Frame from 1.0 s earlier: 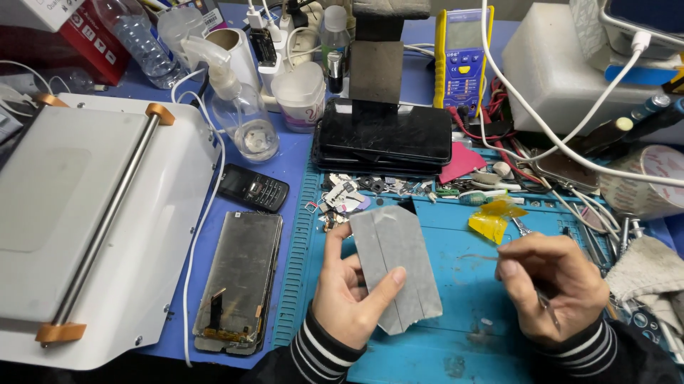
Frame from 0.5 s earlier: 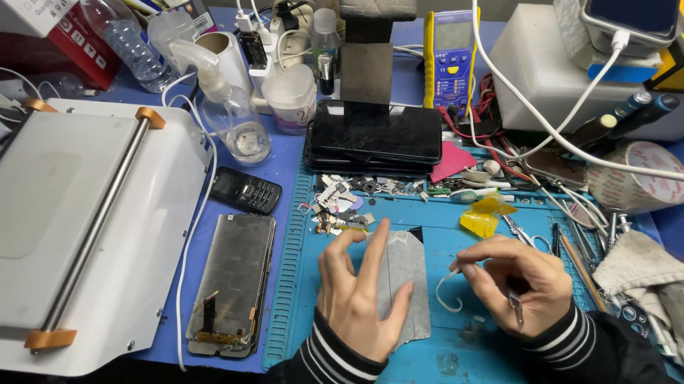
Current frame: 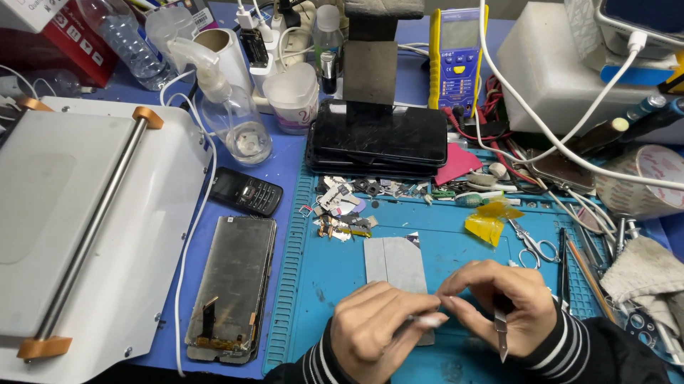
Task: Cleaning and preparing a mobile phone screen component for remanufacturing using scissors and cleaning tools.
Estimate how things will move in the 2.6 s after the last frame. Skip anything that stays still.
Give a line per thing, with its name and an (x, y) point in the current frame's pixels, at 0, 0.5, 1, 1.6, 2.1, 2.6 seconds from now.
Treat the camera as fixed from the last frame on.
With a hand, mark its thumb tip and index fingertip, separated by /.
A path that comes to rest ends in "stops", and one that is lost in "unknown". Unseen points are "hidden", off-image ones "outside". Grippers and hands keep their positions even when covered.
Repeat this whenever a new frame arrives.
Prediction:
thin curled white strip: (425, 318) (416, 302) (414, 329) (421, 330) (428, 332) hidden
metal scalpel knife: (501, 332) (509, 327) (496, 333) (492, 334) (514, 317) (507, 317)
left hand: (434, 318)/(435, 307) (430, 303)/(423, 295) (431, 314)/(431, 311) (418, 327)/(437, 311) (425, 324)/(439, 317) (447, 329)/(461, 320)
right hand: (451, 307)/(451, 291) (458, 300)/(459, 280) (448, 313)/(447, 302) (448, 313)/(446, 299) (462, 317)/(459, 310) (459, 324)/(468, 294)

